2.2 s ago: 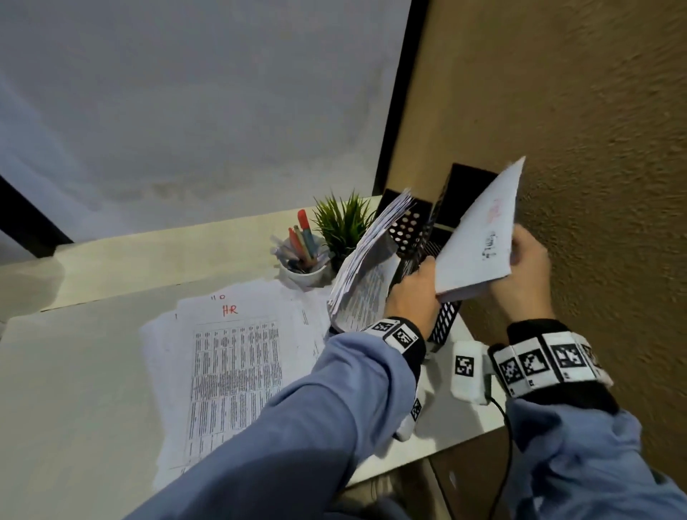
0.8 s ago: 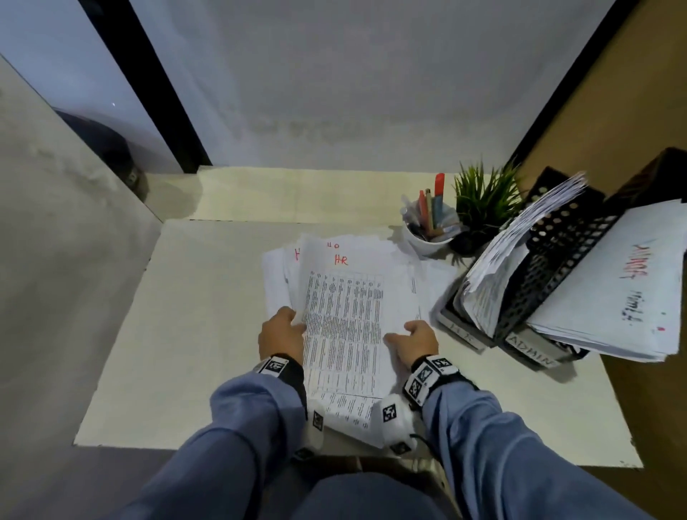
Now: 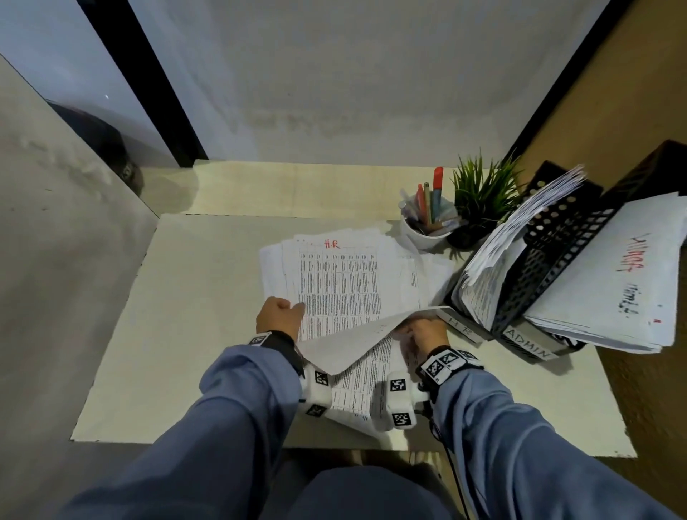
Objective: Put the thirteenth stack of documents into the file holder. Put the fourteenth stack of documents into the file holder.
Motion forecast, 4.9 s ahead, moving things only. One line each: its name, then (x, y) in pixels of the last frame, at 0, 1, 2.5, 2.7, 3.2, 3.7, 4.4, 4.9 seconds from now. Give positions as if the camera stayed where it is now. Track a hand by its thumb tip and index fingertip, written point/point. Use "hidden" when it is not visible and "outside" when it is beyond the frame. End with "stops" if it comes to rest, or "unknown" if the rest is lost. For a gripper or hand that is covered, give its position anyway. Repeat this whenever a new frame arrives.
stack of HR documents: (352, 338) (351, 333) (537, 194) (549, 221) (500, 250) hidden hidden hidden
stack of ADMIN documents: hidden hidden (489, 362) (489, 362) (489, 362) (489, 362) (333, 355) (349, 355)
left hand: (300, 305)/(292, 307) (313, 298)/(317, 305) (493, 157)/(482, 176) (517, 188)/(508, 202) (506, 219)/(489, 226) (303, 316)/(285, 312) (289, 335)/(302, 326) (293, 311)/(306, 292)
right hand: (404, 335)/(402, 324) (396, 321)/(408, 299) (560, 227)/(561, 238) (579, 210)/(586, 221) (506, 222)/(527, 223) (404, 339)/(412, 344) (389, 334)/(396, 322) (401, 342)/(401, 329)

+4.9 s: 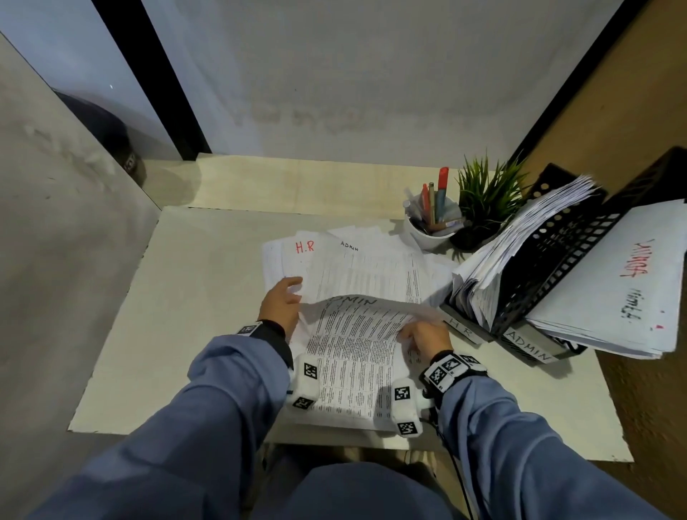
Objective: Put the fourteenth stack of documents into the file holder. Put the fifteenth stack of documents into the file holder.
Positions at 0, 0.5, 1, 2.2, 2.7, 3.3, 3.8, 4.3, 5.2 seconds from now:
stack of ADMIN documents: (354, 352) (356, 340) (369, 256) outside (618, 248) (623, 269) stops
stack of HR documents: hidden (383, 304) (383, 304) (383, 304) (383, 304) (383, 304) (383, 304) (381, 310) (360, 344)
left hand: (295, 308)/(308, 289) (314, 309)/(314, 316) (322, 276)/(319, 264) (614, 276)/(629, 247) (594, 310)/(582, 273) (357, 324)/(351, 316) (338, 317)/(313, 313) (338, 320)/(346, 320) (310, 313)/(303, 314)
right hand: (402, 341)/(402, 328) (406, 329)/(407, 321) (404, 271)/(408, 263) unknown

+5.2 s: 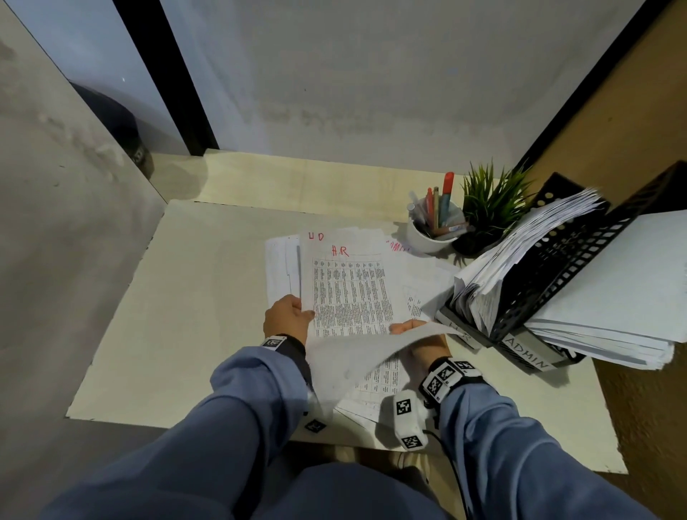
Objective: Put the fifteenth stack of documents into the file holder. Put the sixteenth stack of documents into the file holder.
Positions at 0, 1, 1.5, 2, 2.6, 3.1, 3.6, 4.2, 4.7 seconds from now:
stack of HR documents: (360, 343) (361, 341) (364, 336) (374, 340) (373, 243) (397, 247) (504, 179) (555, 236) hidden
left hand: (311, 310)/(303, 311) (284, 314)/(298, 306) (300, 310)/(304, 297) (308, 323)/(316, 326) (325, 256)/(317, 241) (337, 248)/(339, 249) (447, 161)/(449, 173) (532, 229)/(523, 229) (424, 215)/(415, 231)
right hand: (398, 339)/(394, 335) (370, 314)/(384, 322) unknown

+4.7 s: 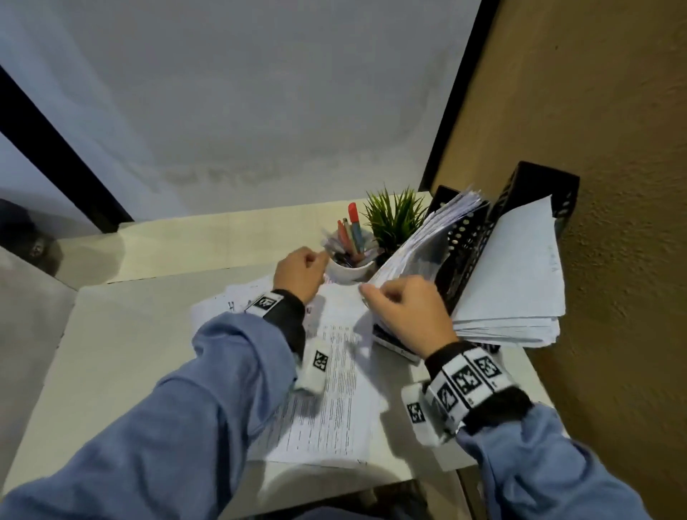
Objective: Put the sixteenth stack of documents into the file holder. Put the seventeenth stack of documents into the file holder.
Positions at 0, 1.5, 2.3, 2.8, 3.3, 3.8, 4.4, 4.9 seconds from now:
stack of ADMIN documents: (322, 386) (303, 378) (287, 375) (278, 334) (443, 242) (590, 231) (505, 254) (510, 270)
left hand: (327, 251)/(325, 267) (239, 375)/(242, 374) (241, 348)/(241, 342) (248, 355)/(244, 351) (386, 252)/(380, 288) (490, 275)/(513, 243) (481, 316)/(474, 307) (302, 360)/(302, 355)
right hand: (362, 283)/(385, 317) (364, 363)/(354, 354) (325, 345)/(324, 327) (318, 334)/(312, 328) (536, 284)/(589, 288) (543, 268)/(557, 254) (522, 278)/(533, 252) (364, 338)/(351, 333)

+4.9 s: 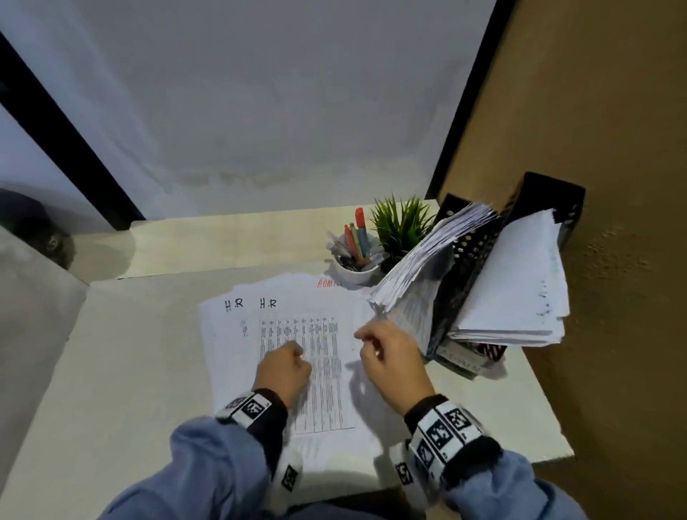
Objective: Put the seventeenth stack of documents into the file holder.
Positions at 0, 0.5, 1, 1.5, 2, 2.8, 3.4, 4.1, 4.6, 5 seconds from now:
stack of HR documents: (303, 365) (295, 371) (294, 393) (299, 393) (292, 405) (292, 403) (251, 322) (272, 232) (411, 227) (455, 206)
left hand: (305, 360)/(305, 356) (264, 373)/(251, 375) (253, 375)/(240, 394) (227, 397)/(241, 378) (220, 388)/(220, 379) (217, 416)/(230, 405) (233, 323)/(233, 317) (257, 243)/(257, 257) (386, 225)/(379, 233) (438, 200)/(425, 205)
right hand: (367, 340)/(354, 335) (348, 369)/(360, 351) (352, 355)/(354, 358) (360, 368)/(359, 354) (335, 382)/(337, 366) (341, 376)/(341, 365) (311, 297)/(317, 299) (401, 243)/(461, 252) (450, 245)/(445, 245) (463, 232)/(459, 233)

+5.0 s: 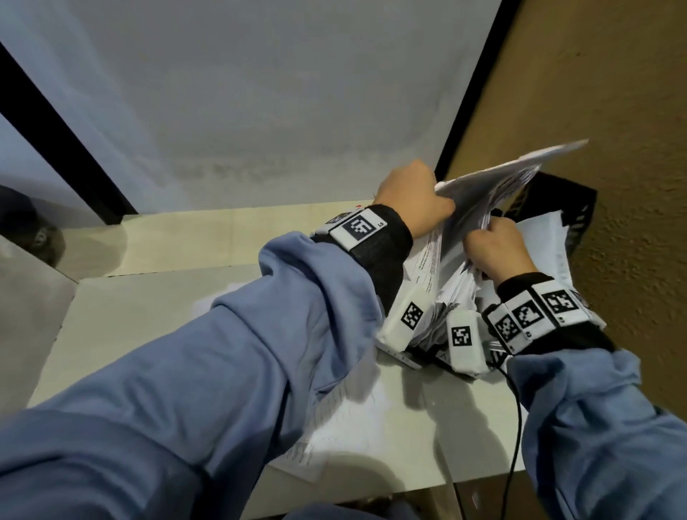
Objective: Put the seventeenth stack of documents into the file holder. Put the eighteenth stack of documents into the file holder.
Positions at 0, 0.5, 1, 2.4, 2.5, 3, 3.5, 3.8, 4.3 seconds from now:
stack of HR documents: (462, 214) (430, 259) hidden hidden hidden hidden hidden hidden hidden
stack of ADMIN documents: (343, 413) (343, 413) (343, 413) (302, 382) (297, 380) (294, 382) (292, 383) (277, 358) (262, 347)
left hand: (442, 202)/(427, 208) (411, 271)/(408, 257) (299, 289)/(302, 284) (242, 397)/(262, 392) (244, 383)/(255, 372) (248, 386)/(250, 387) (257, 471)/(278, 441) (264, 384)/(283, 350) (208, 329)/(239, 311)
right hand: (466, 236)/(462, 237) (426, 271)/(458, 251) (336, 293)/(337, 288) (352, 385)/(351, 371) (352, 387)/(348, 371) (349, 387)/(342, 372) (352, 357)/(346, 349) (347, 342)/(346, 344) (345, 321)/(338, 318)

